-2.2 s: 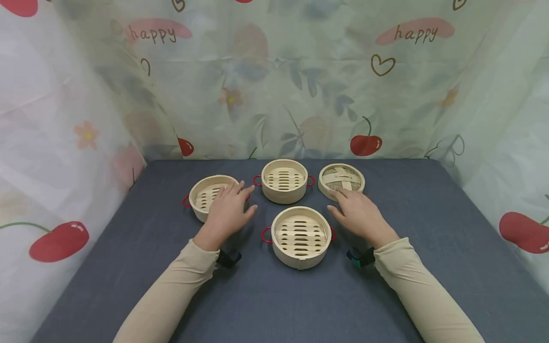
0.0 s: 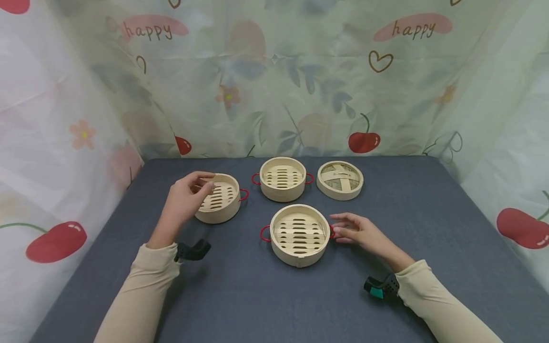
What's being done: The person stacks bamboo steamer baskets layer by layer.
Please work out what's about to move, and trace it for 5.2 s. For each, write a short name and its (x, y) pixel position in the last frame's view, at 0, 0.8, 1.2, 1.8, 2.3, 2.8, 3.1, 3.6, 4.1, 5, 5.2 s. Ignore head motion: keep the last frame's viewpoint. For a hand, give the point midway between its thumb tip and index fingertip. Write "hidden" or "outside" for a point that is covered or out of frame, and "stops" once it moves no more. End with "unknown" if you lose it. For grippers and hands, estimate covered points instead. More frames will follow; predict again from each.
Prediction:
left hand: (218, 179) (206, 179) (200, 178) (191, 181) (190, 187) (193, 191) (194, 191) (197, 192) (196, 191) (192, 196) (192, 197)

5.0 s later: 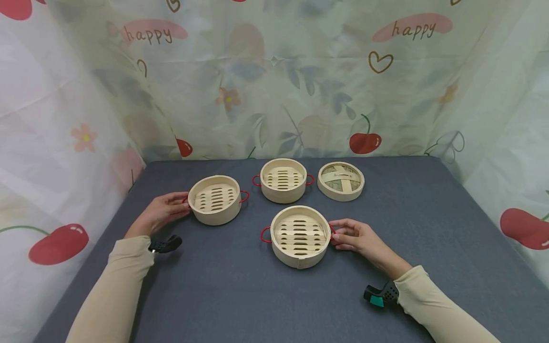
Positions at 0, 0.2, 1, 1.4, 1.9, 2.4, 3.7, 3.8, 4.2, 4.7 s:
left hand: (193, 198) (193, 198) (192, 198) (190, 199) (190, 199) (193, 196) (199, 205) (199, 206) (199, 205) (203, 203)

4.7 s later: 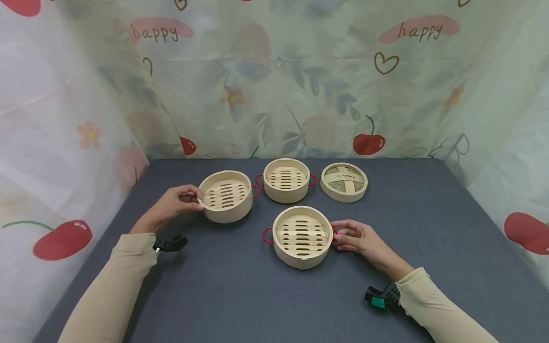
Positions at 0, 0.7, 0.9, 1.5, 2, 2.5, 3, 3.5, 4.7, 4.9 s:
bamboo steamer basket with red handles: (226, 196) (244, 193) (253, 194) (274, 204) (288, 213) (299, 219) (303, 221) stops
left hand: (206, 201) (222, 198) (230, 199) (248, 207) (261, 215) (271, 221) (276, 224) stops

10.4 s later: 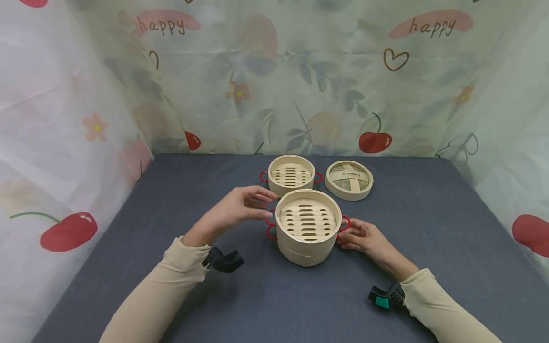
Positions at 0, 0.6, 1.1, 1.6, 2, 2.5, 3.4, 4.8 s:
bamboo steamer basket with red handles: (291, 176) (291, 176) (291, 176) (291, 176) (291, 176) (292, 176) (292, 176) (279, 166)
left hand: (274, 204) (264, 170) (267, 164) (272, 172) (273, 174) (275, 178) (277, 183) (264, 173)

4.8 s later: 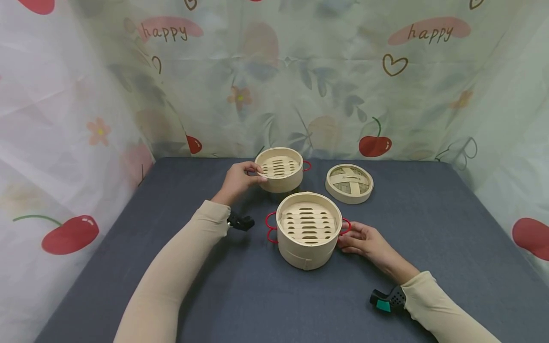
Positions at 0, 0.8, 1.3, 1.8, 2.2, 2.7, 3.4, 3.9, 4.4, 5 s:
bamboo steamer basket with red handles: (280, 170) (280, 161) (293, 171) (305, 187) (310, 200) (312, 206) stops
left hand: (265, 176) (263, 170) (269, 180) (278, 195) (282, 207) (284, 212) stops

